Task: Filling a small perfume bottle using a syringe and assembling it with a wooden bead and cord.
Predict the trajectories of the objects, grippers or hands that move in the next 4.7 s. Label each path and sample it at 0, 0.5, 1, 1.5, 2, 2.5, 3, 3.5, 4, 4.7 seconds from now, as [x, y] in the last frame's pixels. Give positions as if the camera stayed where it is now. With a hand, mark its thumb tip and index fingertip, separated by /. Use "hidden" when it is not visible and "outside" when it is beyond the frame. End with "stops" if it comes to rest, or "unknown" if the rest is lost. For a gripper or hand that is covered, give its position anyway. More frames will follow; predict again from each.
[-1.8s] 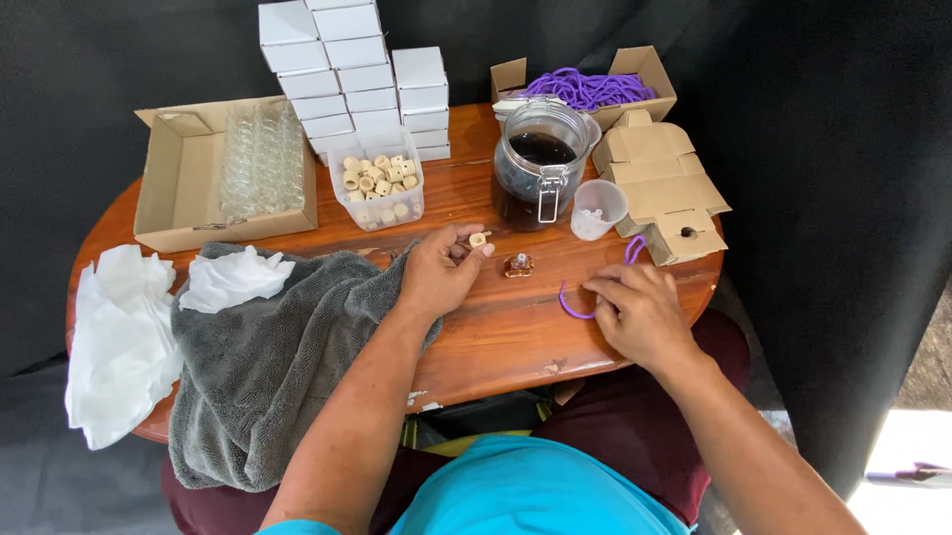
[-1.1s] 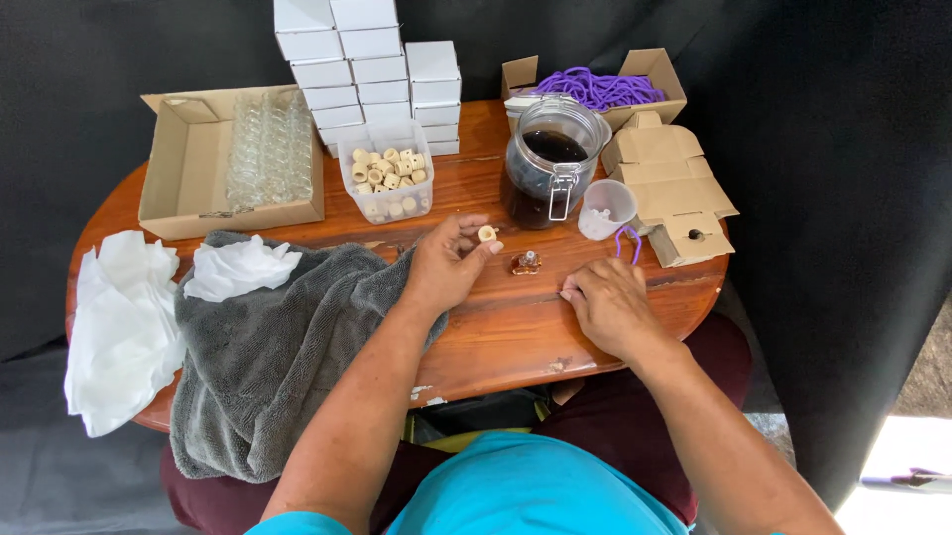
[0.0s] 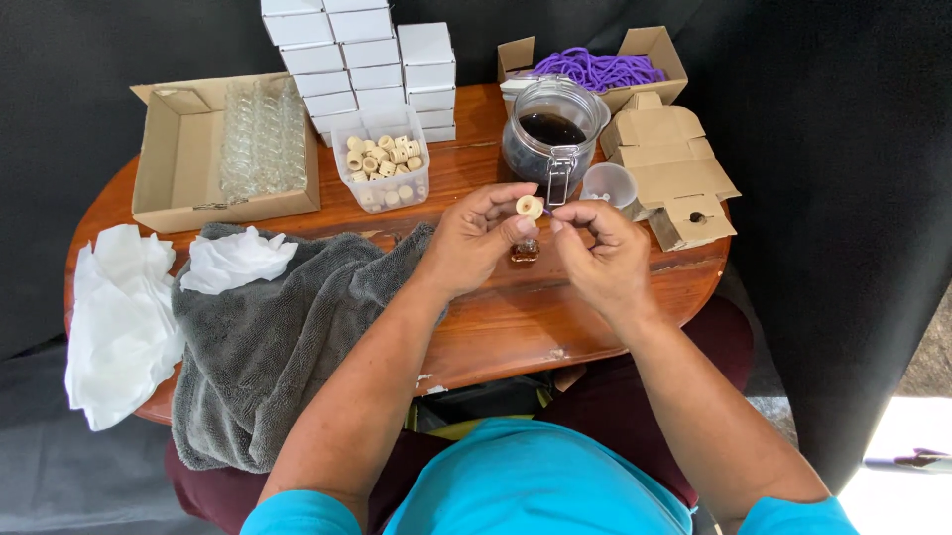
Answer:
wooden bead cap: [530, 207] [538, 199] [542, 192] [551, 197] [555, 194] [556, 187] [558, 191] stops
purple cord: [552, 214] [559, 209] [559, 206] [602, 232] [589, 225] [576, 218] [573, 248] [574, 250] [573, 255] [572, 258]
left hand: [530, 219]/[532, 186] [540, 214]/[540, 177] [549, 206]/[548, 168] [558, 214]/[556, 175] [562, 211]/[558, 170] [564, 203]/[556, 163] [568, 208]/[562, 169] stops
right hand: [557, 221]/[555, 215] [566, 216]/[563, 209] [567, 215]/[567, 210] [574, 211]/[576, 199] [570, 200]/[576, 190] [574, 202]/[577, 182] [578, 200]/[580, 192] [579, 199]/[581, 194] [577, 197]/[578, 194] [576, 202]/[579, 174]

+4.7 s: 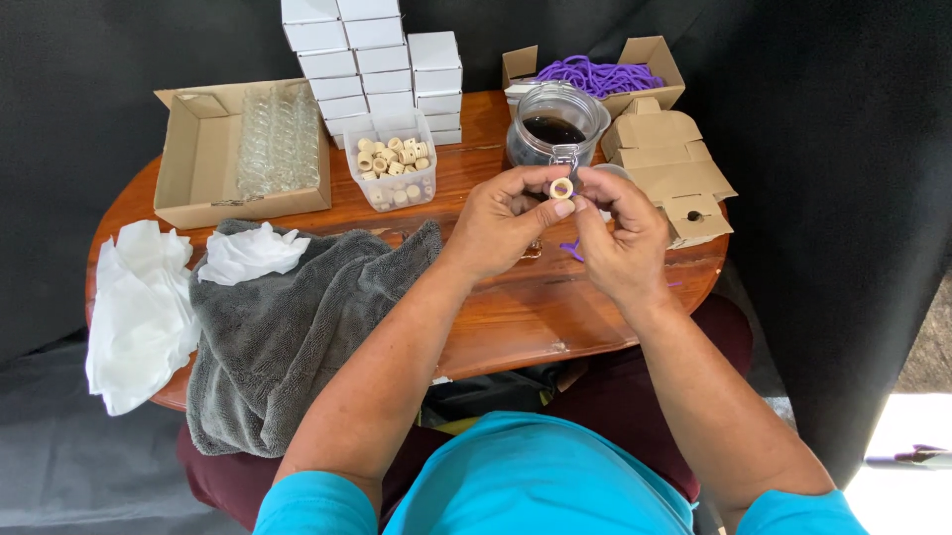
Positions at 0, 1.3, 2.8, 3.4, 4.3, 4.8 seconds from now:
wooden bead cap: [561, 189] [565, 188] [546, 200] [560, 190] [559, 196] [543, 224]
purple cord: [573, 248] [572, 254] [562, 263] [561, 261] [557, 276] [543, 275]
left hand: [572, 205]/[565, 168] [545, 172]/[560, 173] [559, 212]/[547, 175] [574, 208]/[565, 174] [568, 204]/[568, 173] [551, 236]/[554, 209]
right hand: [577, 195]/[579, 168] [565, 202]/[573, 172] [567, 197]/[562, 169] [579, 186]/[572, 182] [610, 191]/[603, 188] [559, 233]/[554, 206]

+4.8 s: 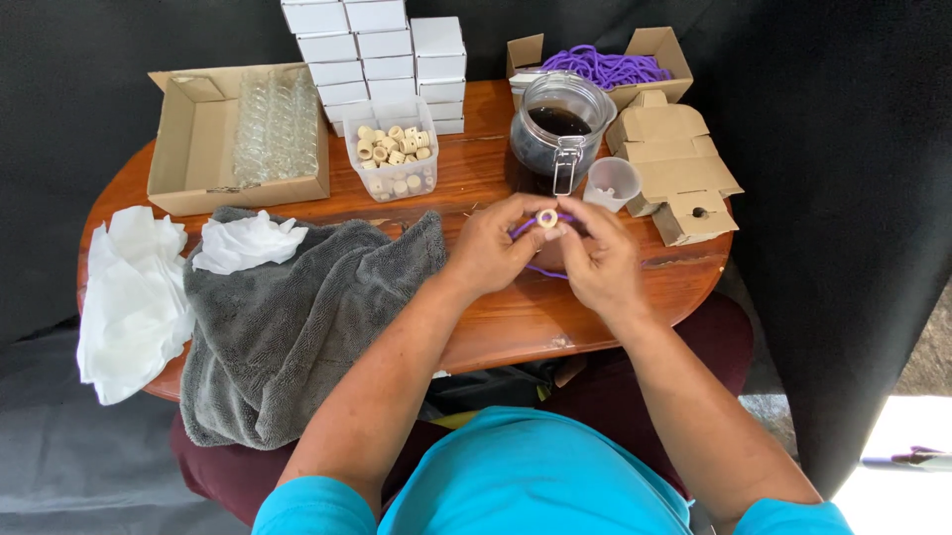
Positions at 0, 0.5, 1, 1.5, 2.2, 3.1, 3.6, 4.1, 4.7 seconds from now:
wooden bead cap: [547, 218] [505, 227] [464, 209] [477, 216] [531, 219] [524, 216] [520, 214] [517, 211] [523, 219]
purple cord: [546, 270] [527, 269] [490, 267] [493, 249] [534, 285] [526, 280] [527, 278] [527, 273] [529, 268]
small glass perfume bottle: hidden [533, 244] [498, 218] [472, 194] stops
left hand: [555, 231]/[559, 203] [518, 236]/[510, 214] [473, 212]/[463, 192] [489, 222]/[476, 202] [532, 230]/[537, 204] [527, 227]/[531, 206] [523, 224]/[524, 203] [520, 221]/[522, 199] [527, 229]/[530, 208]
right hand: [563, 227]/[559, 200] [536, 253]/[541, 212] [495, 227]/[498, 205] [481, 215]/[479, 179] [545, 233]/[537, 211] [549, 214]/[544, 214] [563, 211]/[559, 210] [577, 207]/[572, 209] [538, 231]/[552, 195]

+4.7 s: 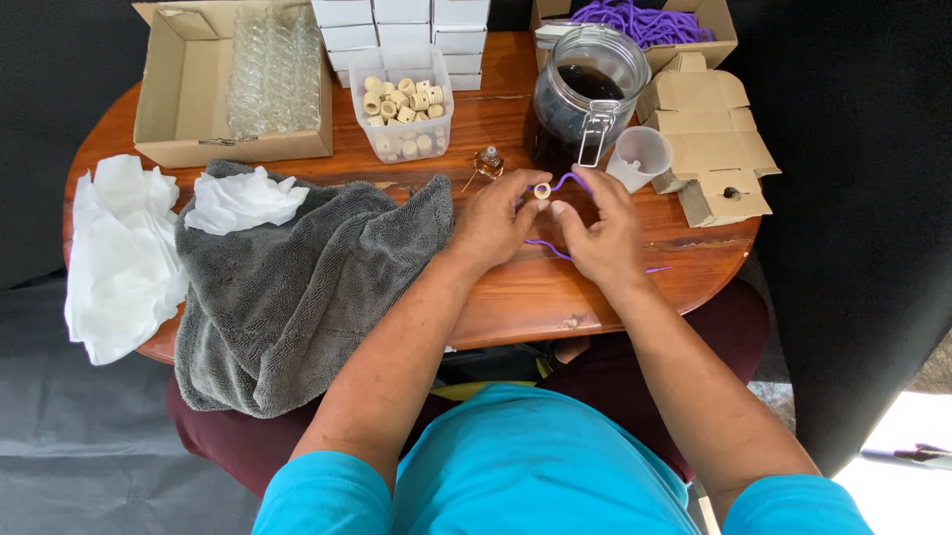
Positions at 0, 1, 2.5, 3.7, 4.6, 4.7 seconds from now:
purple cord: [544, 244] [550, 241] [552, 233] [557, 231] [565, 244] [565, 243]
right hand: [556, 204]/[575, 166] [575, 194]/[568, 191] [562, 205]/[566, 181] [577, 195]/[575, 196] [588, 205]/[576, 197] [600, 215]/[585, 205]

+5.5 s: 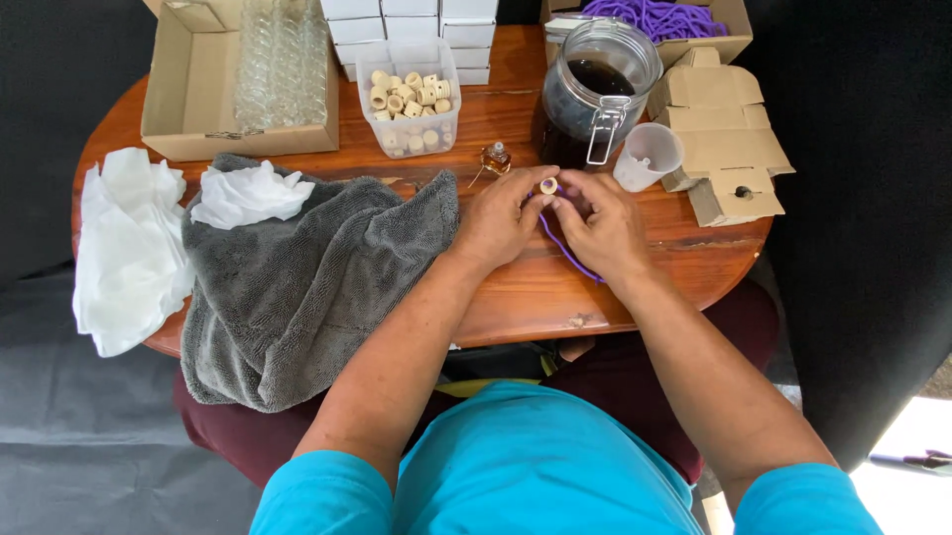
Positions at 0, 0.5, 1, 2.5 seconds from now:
purple cord: [564, 247] [563, 248] [568, 236] [583, 241]
left hand: [549, 196]/[555, 172] [551, 199]/[556, 176] [546, 196]/[553, 171] [543, 186]/[540, 160]
right hand: [555, 200]/[558, 174] [564, 192]/[562, 190] [572, 190]/[570, 192] [629, 266]/[628, 257]

